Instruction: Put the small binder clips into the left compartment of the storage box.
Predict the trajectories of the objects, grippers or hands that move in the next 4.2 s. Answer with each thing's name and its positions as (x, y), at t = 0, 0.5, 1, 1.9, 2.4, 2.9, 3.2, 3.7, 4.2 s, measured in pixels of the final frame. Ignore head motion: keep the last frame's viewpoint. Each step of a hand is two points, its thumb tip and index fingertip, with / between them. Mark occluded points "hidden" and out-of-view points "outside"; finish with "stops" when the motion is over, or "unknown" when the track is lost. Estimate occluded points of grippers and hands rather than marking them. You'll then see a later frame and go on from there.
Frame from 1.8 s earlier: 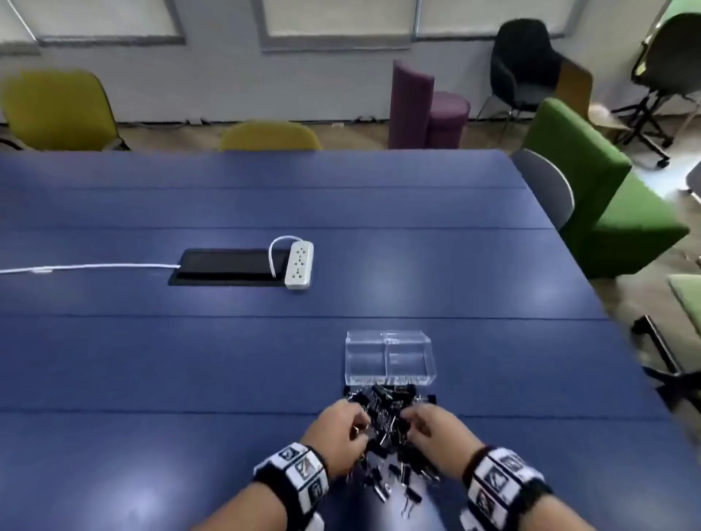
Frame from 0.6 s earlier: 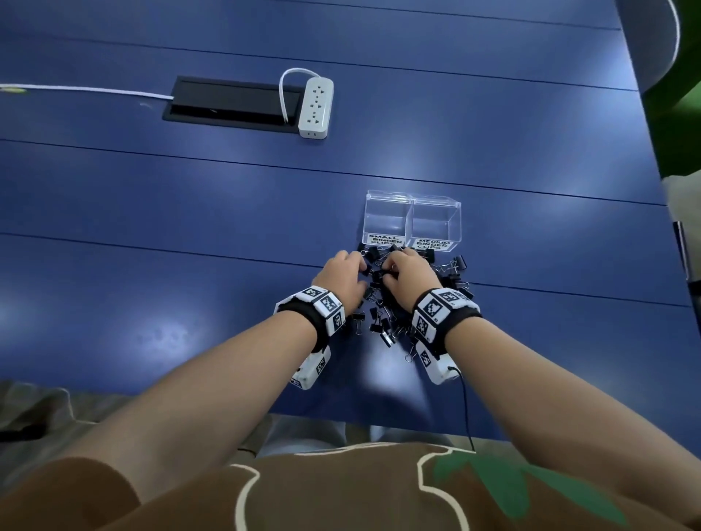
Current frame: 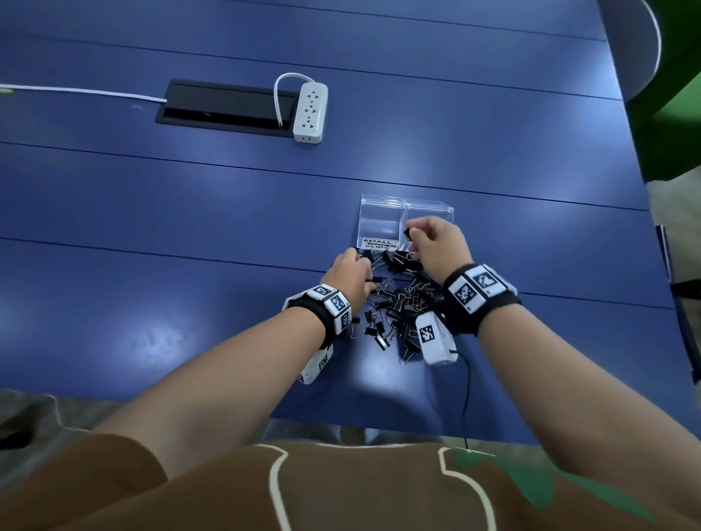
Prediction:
small black binder clip: (409, 233) (386, 233) (365, 234) (365, 234) (365, 234) (365, 234) (365, 234) (365, 234) hidden
small black binder clip: hidden hidden hidden hidden hidden hidden (368, 273) (383, 228) hidden
small black binder clip: hidden hidden hidden hidden hidden hidden hidden (339, 287) (380, 224)
left hand: (374, 280)/(367, 279) (378, 219)/(374, 214) (354, 283)/(356, 276) (341, 257)/(333, 263) (353, 261)/(345, 257) (339, 260)/(336, 261) (331, 272)/(338, 275) (340, 290)/(336, 279) (378, 224)/(375, 218)
right hand: (417, 229)/(406, 228) (392, 264)/(384, 265) (376, 281)/(377, 274) (381, 275)/(377, 270) (412, 264)/(398, 258) (364, 299)/(369, 289) (375, 280)/(378, 280) (395, 215)/(386, 211) (393, 288)/(378, 276)

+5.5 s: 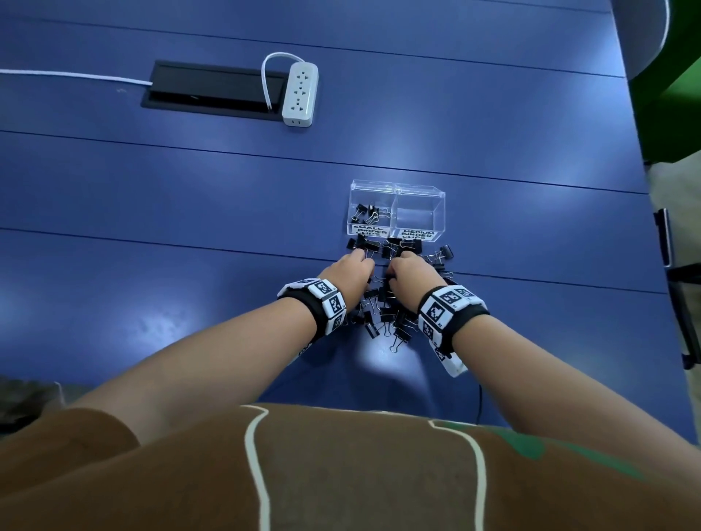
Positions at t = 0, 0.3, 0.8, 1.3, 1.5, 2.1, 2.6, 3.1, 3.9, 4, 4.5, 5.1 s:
small black binder clip: hidden hidden hidden hidden hidden hidden hidden hidden (407, 274) (404, 274) (396, 238) hidden
left hand: (359, 281)/(363, 276) (370, 262)/(371, 257) (369, 211)/(371, 206) (358, 262)/(354, 251) (358, 262)/(352, 255) (347, 265)/(351, 261) (363, 264)/(351, 251) (364, 268)/(354, 262) (359, 275)/(351, 263) (357, 276)/(351, 264) (350, 281)/(344, 270) (362, 245)/(359, 236)
right hand: (396, 279)/(391, 277) (395, 278)/(393, 276) (396, 241)/(398, 239) (391, 195)/(388, 189) (389, 233)/(382, 236) (393, 259)/(386, 247) (390, 268)/(381, 245) (388, 268)/(399, 274) (420, 274)/(410, 264) (410, 276)/(399, 264) (393, 243)/(401, 238) (403, 276)/(398, 273)

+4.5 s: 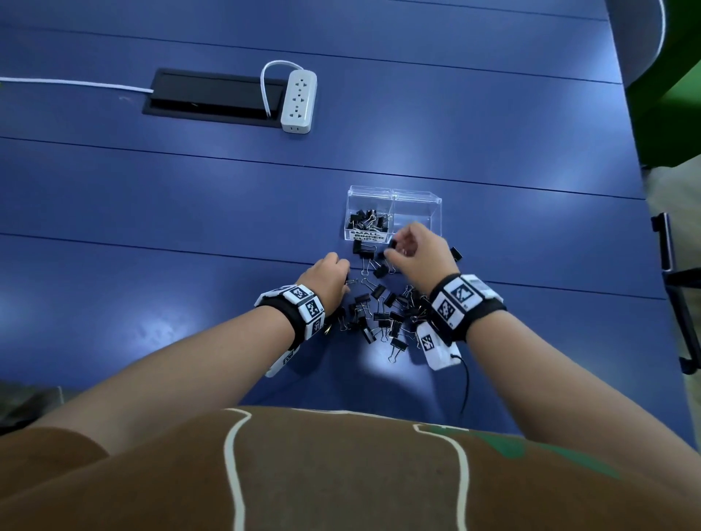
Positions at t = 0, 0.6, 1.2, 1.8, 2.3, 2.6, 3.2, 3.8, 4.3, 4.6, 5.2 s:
small black binder clip: hidden hidden hidden hidden hidden hidden hidden (503, 269) (417, 207) hidden hidden
left hand: (347, 286)/(342, 275) (359, 251)/(356, 242) (389, 268)/(392, 260) (404, 286)/(407, 274) (424, 291)/(418, 277) (416, 276)/(423, 273) (429, 286)/(422, 277) (448, 278)/(445, 266) (422, 276)/(418, 273) (372, 231)/(367, 232) (379, 229)/(383, 215)
right hand: (389, 249)/(397, 244) (400, 282)/(394, 279) (421, 291)/(421, 290) (424, 271)/(429, 266) (488, 263)/(495, 254) (469, 274)/(479, 280) (448, 287)/(449, 287) (505, 256)/(494, 263) (423, 206)/(412, 208) (388, 204)/(373, 199) (427, 290)/(438, 303)

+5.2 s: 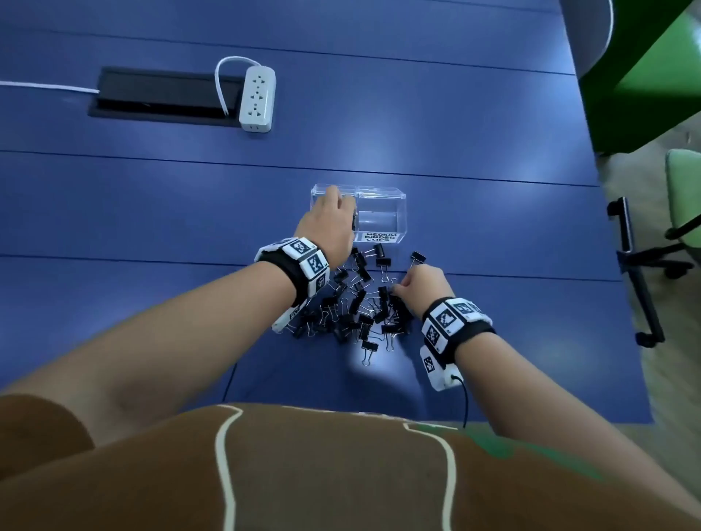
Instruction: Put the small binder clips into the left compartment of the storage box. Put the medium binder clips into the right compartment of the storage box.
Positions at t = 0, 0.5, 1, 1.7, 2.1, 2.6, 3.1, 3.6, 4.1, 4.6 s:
small black binder clip: hidden hidden hidden hidden hidden hidden (413, 303) (382, 244) hidden hidden
left hand: (343, 228)/(346, 214) (370, 315)/(383, 299) (398, 313)/(410, 299) (370, 298)/(375, 288) (406, 305)/(409, 294) (379, 303)/(386, 290) (370, 273)/(381, 258) (324, 209)/(333, 202) (305, 291)/(310, 275) (317, 300)/(322, 282)
right hand: (396, 286)/(406, 299) (410, 275)/(409, 276) (434, 315)/(434, 309) (422, 325)/(429, 321) (449, 314)/(442, 321) (437, 297)/(439, 303) (412, 307)/(421, 301) (379, 248)/(388, 247) (335, 212)/(331, 195) (378, 286)/(362, 281)

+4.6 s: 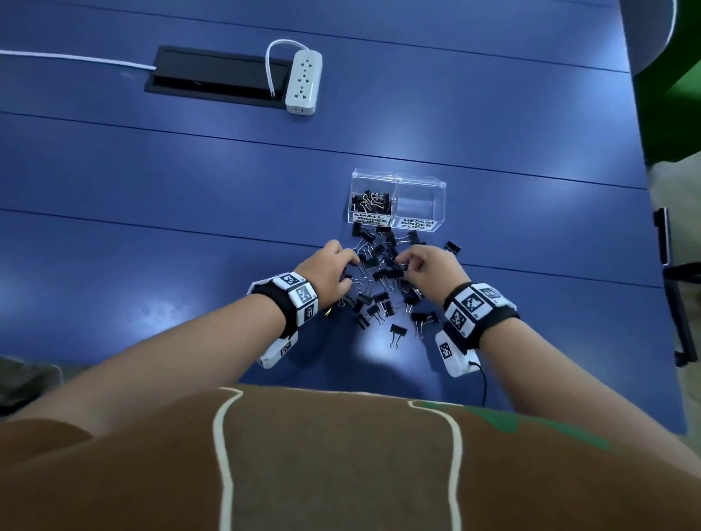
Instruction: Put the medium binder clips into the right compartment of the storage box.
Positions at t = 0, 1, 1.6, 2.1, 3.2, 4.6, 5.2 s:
left hand: (351, 280)/(356, 263) (367, 300)/(365, 295) (375, 266)/(371, 276) (383, 305)/(377, 285) (374, 281)/(379, 277) (388, 271)/(382, 264) (376, 196)/(373, 190)
right hand: (412, 271)/(396, 265) (444, 304)/(439, 297) (430, 297)/(424, 294) (415, 305)/(408, 298) (398, 315)/(394, 307) (407, 273)/(410, 269) (430, 214)/(425, 218)

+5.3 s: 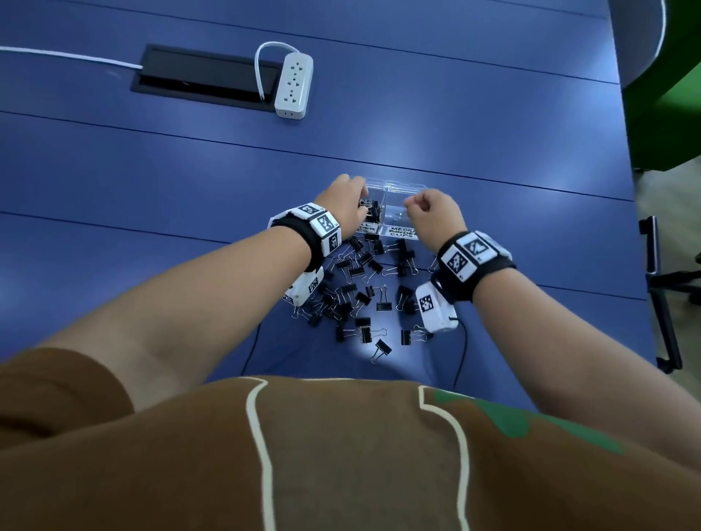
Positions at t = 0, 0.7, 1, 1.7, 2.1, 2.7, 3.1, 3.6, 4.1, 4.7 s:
small black binder clip: hidden hidden hidden hidden hidden hidden hidden hidden (326, 286) (375, 196)
left hand: (364, 206)/(363, 196) (359, 298)/(358, 286) (362, 301)/(358, 288) (367, 285)/(376, 251) (349, 281)/(355, 260) (319, 286)/(330, 272) (287, 276)/(298, 270) (315, 276)/(311, 259) (286, 246)/(293, 245) (296, 278)/(292, 268)
right hand: (411, 204)/(406, 206) (376, 284)/(364, 286) (379, 297)/(379, 293) (410, 253)/(399, 248) (403, 271)/(397, 258) (368, 286)/(348, 272) (367, 285)/(348, 275) (339, 282)/(337, 283) (325, 288)/(327, 281) (368, 197)/(368, 195)

